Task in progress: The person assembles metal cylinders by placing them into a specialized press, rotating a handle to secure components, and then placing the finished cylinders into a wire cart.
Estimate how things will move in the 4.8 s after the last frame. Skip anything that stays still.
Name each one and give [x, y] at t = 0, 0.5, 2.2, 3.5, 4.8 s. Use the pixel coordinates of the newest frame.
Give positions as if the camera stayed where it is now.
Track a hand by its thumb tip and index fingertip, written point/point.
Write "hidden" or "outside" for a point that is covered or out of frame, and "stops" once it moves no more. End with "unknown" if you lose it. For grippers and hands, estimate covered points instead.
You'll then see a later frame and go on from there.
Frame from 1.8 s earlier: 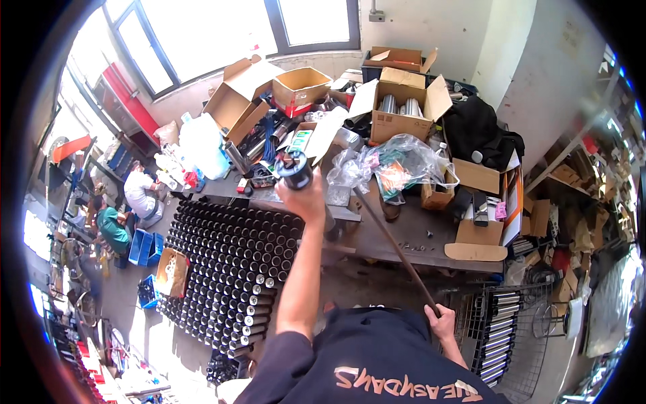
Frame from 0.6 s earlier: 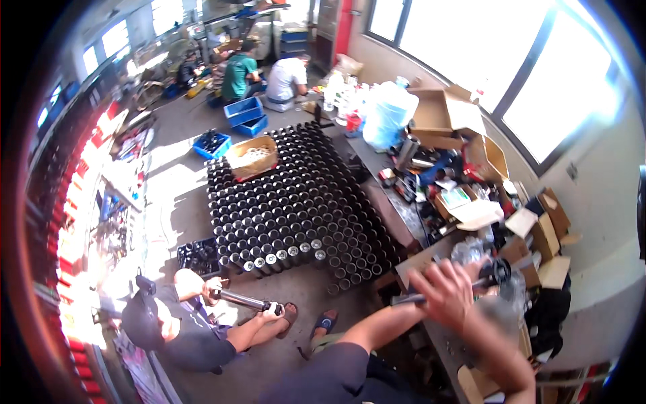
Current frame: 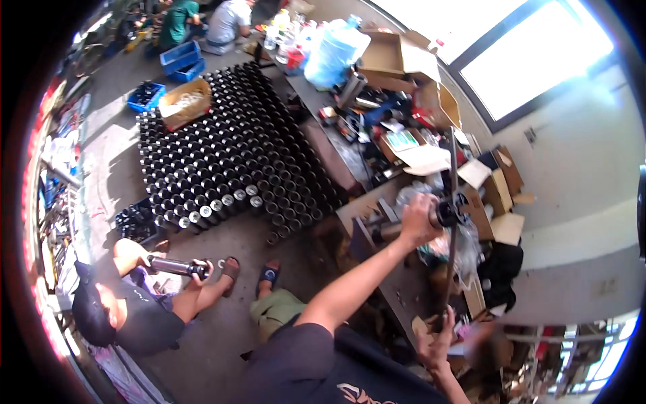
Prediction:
long metal rod: [453, 230] [414, 177] [436, 229] [436, 186] [445, 253]
left hand: [443, 226]/[434, 204] [461, 247]/[433, 219] [429, 132]/[422, 129] [398, 182]/[383, 182] [412, 171]/[429, 163]
right hand: [419, 329]/[447, 307] [340, 132]/[333, 133] [435, 284]/[434, 299] [479, 180]/[483, 179] [452, 310]/[449, 311]

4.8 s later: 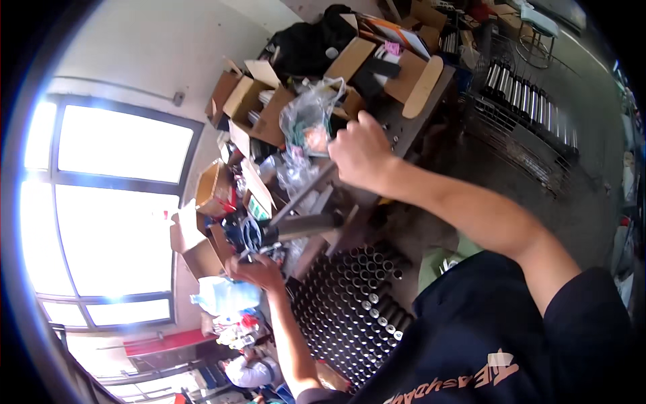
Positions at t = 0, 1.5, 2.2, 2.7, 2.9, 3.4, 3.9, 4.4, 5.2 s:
long metal rod: [295, 200] [413, 159] [414, 151] [414, 157] [414, 155] [400, 159] [383, 172] [361, 186] [370, 181]
steel cylinder with black ends: [293, 228] [346, 288] [331, 250] [312, 241] [313, 241] [318, 245] [286, 248] [303, 240] [294, 248]
left hand: [258, 257]/[243, 254] [354, 298]/[361, 297] [324, 265]/[344, 236] [311, 254]/[322, 227] [312, 250]/[321, 223] [308, 253]/[326, 230] [298, 268]/[311, 221] [301, 252]/[312, 215] [294, 259]/[312, 230]
right hand: [341, 159]/[345, 159] [472, 175]/[479, 176] [469, 152]/[481, 153] [470, 166]/[480, 166] [471, 161]/[479, 162] [454, 166]/[462, 167] [437, 178]/[442, 177] [408, 188]/[411, 179] [457, 176]/[460, 163]

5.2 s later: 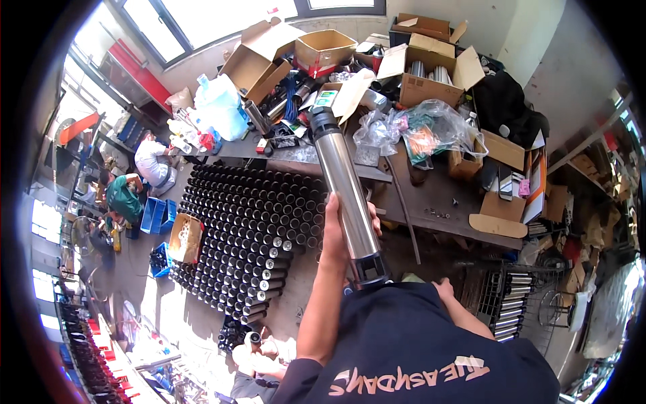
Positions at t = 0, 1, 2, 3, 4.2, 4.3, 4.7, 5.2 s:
long metal rod: [406, 209] [406, 209] [406, 209] hidden [437, 226] [436, 220] [422, 204] [268, 199]
steel cylinder with black ends: [347, 197] [471, 254] [511, 300] hidden hidden hidden hidden hidden
steel cylinder with black ends: hidden hidden [382, 292] [335, 284] [355, 157] [364, 166] [365, 160] [369, 157]
left hand: [329, 193]/[364, 199] [475, 271]/[473, 256] [362, 345]/[353, 345] [334, 286]/[332, 290] [367, 143]/[357, 129] [374, 165]/[369, 140] [380, 155]/[365, 134] [425, 147]/[424, 146]
right hand: [432, 283]/[443, 280] [450, 307]/[453, 286] [501, 303]/[501, 308] [432, 244]/[432, 246] [457, 288]/[461, 299] [456, 287]/[461, 297] [462, 272]/[465, 262] [302, 274]/[292, 273]

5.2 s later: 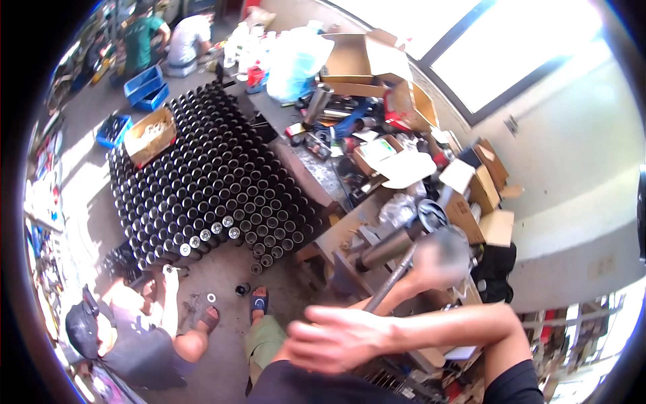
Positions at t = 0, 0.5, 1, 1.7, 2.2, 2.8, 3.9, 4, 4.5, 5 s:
long metal rod: [392, 281] [442, 211] [413, 228] [376, 255] [368, 225] [407, 208] [429, 266] [424, 272] [456, 315] [406, 348]
steel cylinder with black ends: [396, 243] [390, 244] [390, 244] [390, 244] [390, 244] [390, 244] [390, 244] [390, 244] [376, 243] [354, 249]
left hand: [459, 285]/[454, 280] [401, 264]/[393, 260] [363, 186]/[359, 187] [423, 162]/[410, 160] [429, 198]/[433, 181] [357, 226]/[346, 230] [400, 181]/[394, 177] [398, 175]/[390, 173] [370, 269]/[385, 257] [346, 275]/[347, 243]
right hand: [317, 341]/[308, 336] [455, 170]/[456, 168] [481, 249]/[480, 260] [364, 336]/[355, 356] [277, 252]/[269, 252] [450, 200]/[450, 195] [452, 330]/[455, 332] [439, 337]/[442, 340] [457, 337]/[460, 337] [376, 379]/[373, 384]

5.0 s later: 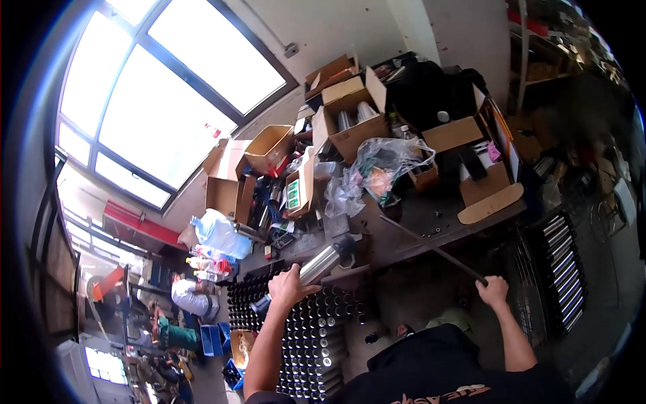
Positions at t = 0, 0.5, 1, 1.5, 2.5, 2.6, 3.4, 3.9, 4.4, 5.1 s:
long metal rod: [436, 249] [388, 245] [391, 254] [391, 254] [391, 254] [391, 254] [391, 254] [391, 254] [391, 254] [409, 249]
steel cylinder with black ends: [308, 273] [339, 295] [322, 287] [334, 277] [473, 266] [489, 265] [561, 277] hidden hidden hidden
steel cylinder with black ends: [366, 333] [366, 333] [366, 333] [366, 333] [366, 333] [366, 333] [366, 333] [366, 333] [353, 341] [270, 280]
left hand: [316, 289]/[298, 278] [310, 301]/[346, 294] [296, 293]/[323, 283] [310, 282]/[338, 274] [471, 281]/[470, 286] [486, 285]/[479, 289] [412, 345]/[409, 353] [392, 356]/[380, 358] [372, 338]/[373, 342] [291, 270]/[284, 272]
right hand: [475, 281]/[482, 284] [418, 269]/[425, 272] [477, 291]/[481, 296] [464, 296]/[467, 298] [463, 320]/[467, 306] [479, 314]/[481, 305] [548, 274]/[556, 274] [514, 260]/[517, 255] [432, 260]/[438, 264] [460, 276]/[469, 280]

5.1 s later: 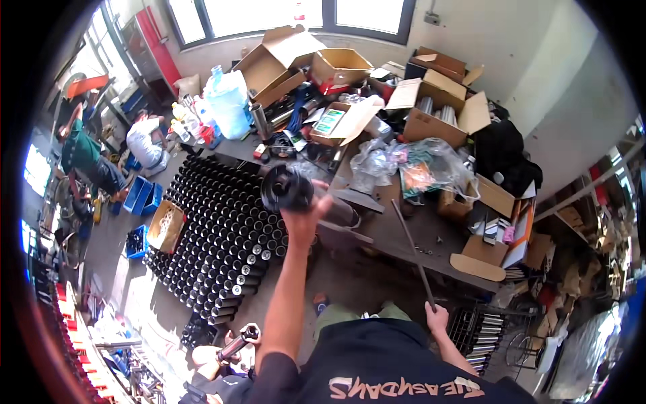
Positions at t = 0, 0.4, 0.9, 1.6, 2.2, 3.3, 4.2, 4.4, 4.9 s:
long metal rod: [416, 255] [422, 268] [413, 243] [393, 143] [276, 212] [339, 166] [354, 176] [354, 182] [411, 215]
steel cylinder with black ends: [311, 200] [336, 186] [355, 192] [359, 190] hidden [320, 195] [320, 195] [320, 195] [334, 199]
left hand: [327, 201]/[317, 198] [349, 156]/[337, 153] [374, 195]/[362, 171] [382, 187]/[366, 166] [394, 182]/[359, 173] [271, 164]/[262, 167] [295, 142]/[288, 145] [304, 134]/[296, 131] [331, 171]/[340, 179]
right hand: [427, 303]/[430, 312] [436, 319]/[438, 328] [442, 301]/[447, 292] [447, 167]/[444, 164] [238, 244]/[222, 242] [432, 148]/[432, 139] [452, 196]/[454, 210] [436, 223]/[440, 240] [478, 250]/[476, 260]

